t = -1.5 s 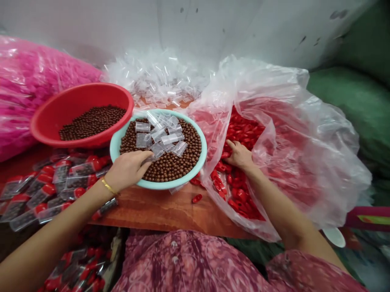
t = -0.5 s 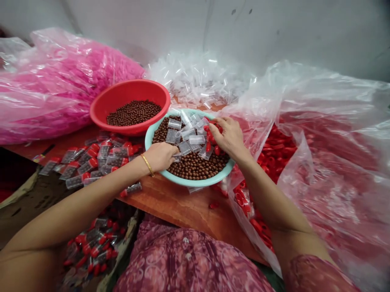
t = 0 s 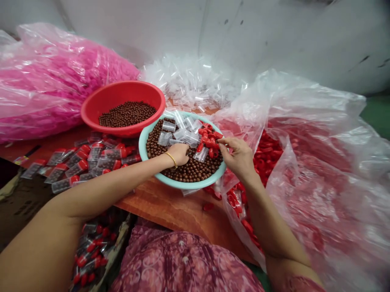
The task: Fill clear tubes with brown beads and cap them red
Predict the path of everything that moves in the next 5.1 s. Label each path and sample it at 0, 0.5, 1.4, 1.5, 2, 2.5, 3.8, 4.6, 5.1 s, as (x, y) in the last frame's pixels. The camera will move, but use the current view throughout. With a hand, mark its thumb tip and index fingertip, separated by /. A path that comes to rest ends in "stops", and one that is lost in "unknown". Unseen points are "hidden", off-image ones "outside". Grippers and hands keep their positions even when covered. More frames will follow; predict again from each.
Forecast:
clear plastic tube: (177, 151) (181, 146) (183, 147) (182, 148) (181, 152) (181, 153) (180, 161) stops
red cap: hidden (201, 138) (214, 131) (215, 128) (194, 140) hidden (180, 151) (184, 154) (187, 154)
left hand: (187, 159)/(189, 157) (186, 156)/(183, 145) (191, 152)/(190, 146) (189, 153)/(189, 148) (186, 157)/(188, 156) (186, 155)/(186, 154) (184, 166)/(181, 163) (183, 167)/(179, 165) (183, 168)/(181, 166)
right hand: (220, 145)/(216, 143) (196, 140)/(203, 141) (205, 134)/(203, 130) (205, 132)/(205, 128) (187, 145)/(185, 143) unknown

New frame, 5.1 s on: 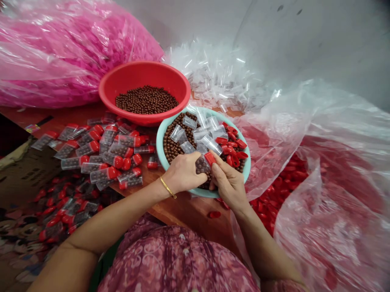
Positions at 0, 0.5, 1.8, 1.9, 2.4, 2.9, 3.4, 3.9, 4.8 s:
clear plastic tube: (202, 165) (202, 166) (205, 176) (172, 164) hidden hidden hidden hidden hidden
red cap: (210, 158) (209, 162) (215, 174) (182, 160) hidden hidden hidden hidden hidden
pile of red-capped bead tubes: (105, 152) (105, 152) (105, 152) (105, 152) (108, 156) (105, 159) (60, 218) (89, 224) (89, 224)
left hand: (202, 172)/(200, 170) (203, 172)/(200, 172) (204, 179)/(203, 168) (175, 165)/(174, 156) (121, 129)/(118, 115) (108, 132)/(111, 126) (51, 184)/(59, 178) (125, 121)/(124, 111) (99, 154)/(111, 141)
right hand: (213, 165)/(205, 149) (213, 170)/(203, 152) (244, 150)/(206, 129) (250, 159)/(211, 144) (135, 200)/(144, 166) (121, 186)/(130, 148) (84, 225)/(71, 198) (144, 138)/(156, 129) (80, 214)/(86, 207)

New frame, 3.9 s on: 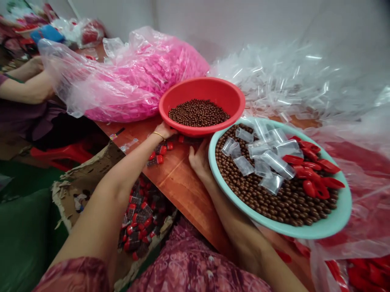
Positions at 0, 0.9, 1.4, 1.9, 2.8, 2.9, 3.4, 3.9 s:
red-capped bead tube: hidden (154, 181) (160, 175) (172, 184) hidden hidden hidden (167, 185)
clear plastic tube: hidden (242, 161) (242, 161) (242, 161) (254, 173) (256, 174) (274, 167) (302, 169)
red cap: hidden hidden hidden hidden (327, 184) (322, 177) (351, 170) (347, 167)
left hand: (175, 130)/(173, 121) (157, 159)/(166, 148) (190, 150)/(186, 151) (175, 164)/(177, 162) (245, 174)/(239, 178) (249, 175)/(244, 177) (277, 180)/(275, 171) (324, 189)/(305, 174)
right hand: (192, 147)/(203, 139) (147, 211)/(148, 205) outside outside (305, 185)/(311, 183) (302, 179)/(303, 179) (344, 171)/(337, 167) (328, 175)/(314, 166)

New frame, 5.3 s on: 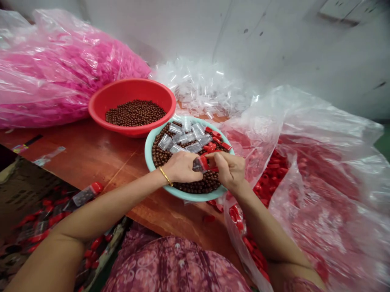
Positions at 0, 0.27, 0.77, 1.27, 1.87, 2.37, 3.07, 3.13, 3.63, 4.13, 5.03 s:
clear plastic tube: (197, 165) (195, 174) (128, 161) (78, 174) stops
red cap: (204, 163) (202, 174) (136, 157) (90, 178) stops
clear plastic tube: hidden hidden (179, 152) (181, 158) (195, 170) (189, 162) (201, 151) (201, 151) (204, 153) (200, 147) (201, 152)
red cap: hidden hidden (213, 148) (208, 148) (234, 149) (233, 150) (232, 150) (231, 149) (229, 149) (225, 148) (218, 146)
left hand: (200, 174)/(195, 171) (196, 180)/(194, 174) (136, 163)/(128, 166) (180, 160)/(185, 158) (194, 169)/(201, 175) (188, 166)/(185, 163) (203, 159)/(207, 152) (204, 160)/(208, 152) (208, 166)/(211, 154) (209, 160)/(204, 156) (205, 160)/(203, 156)
right hand: (213, 156)/(199, 155) (202, 147)/(189, 132) (219, 148)/(213, 145) (213, 151)/(210, 148) (225, 150)/(223, 149) (225, 151)/(222, 150) (225, 151)/(221, 151) (224, 151)/(221, 150) (227, 153)/(220, 150) unknown

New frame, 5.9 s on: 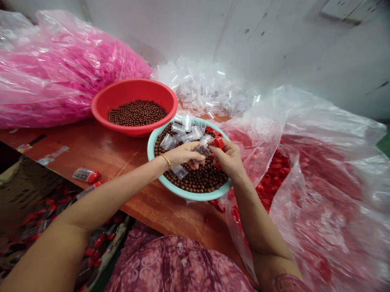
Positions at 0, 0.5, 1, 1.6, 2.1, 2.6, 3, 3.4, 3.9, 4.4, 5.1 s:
clear plastic tube: (203, 149) (202, 147) (199, 150) (195, 153) (200, 166) (201, 165) (150, 156) (92, 145) stops
red cap: (219, 143) (219, 144) (208, 146) (201, 148) (208, 166) (210, 165) (160, 155) (103, 143) stops
clear plastic tube: hidden hidden hidden hidden hidden hidden (177, 167) (177, 167) (187, 160) (185, 168) (199, 159)
left hand: (205, 159)/(205, 155) (205, 156)/(204, 153) (207, 160)/(203, 154) (202, 160)/(196, 159) (201, 174)/(200, 167) (202, 170)/(201, 165) unknown
right hand: (210, 147)/(208, 147) (208, 149)/(213, 152) (209, 146)/(201, 140) (202, 154)/(197, 145) (220, 132)/(196, 128) (241, 133)/(203, 122) (221, 158)/(222, 159) (212, 162)/(214, 160) (192, 171)/(192, 155) (211, 131)/(211, 118) (219, 151)/(218, 150)

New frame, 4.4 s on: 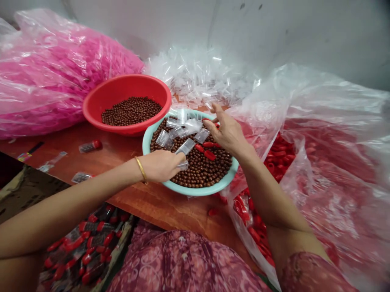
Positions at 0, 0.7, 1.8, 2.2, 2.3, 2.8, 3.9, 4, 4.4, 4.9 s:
clear plastic tube: (182, 164) (198, 153) (198, 151) (195, 144) (192, 142) (194, 144) (197, 166) (196, 168) (171, 163) (142, 163)
red cap: hidden (212, 142) (211, 142) (209, 134) (212, 135) (201, 137) (201, 165) (198, 167) (179, 162) (148, 159)
left hand: (178, 167)/(178, 164) (200, 160)/(199, 159) (206, 159)/(201, 153) (201, 155)/(201, 142) (201, 155)/(202, 141) (202, 154)/(203, 146) (200, 173)/(197, 168) (198, 172)/(196, 167) (175, 164)/(169, 165) (132, 152)/(134, 148)
right hand: (206, 123)/(206, 109) (216, 144)/(215, 142) (203, 151)/(205, 149) (211, 133)/(206, 135) (214, 131)/(208, 134) (206, 140)/(198, 136) (208, 132)/(188, 125) (200, 138)/(186, 125) (214, 135)/(203, 131) (212, 147)/(215, 142)

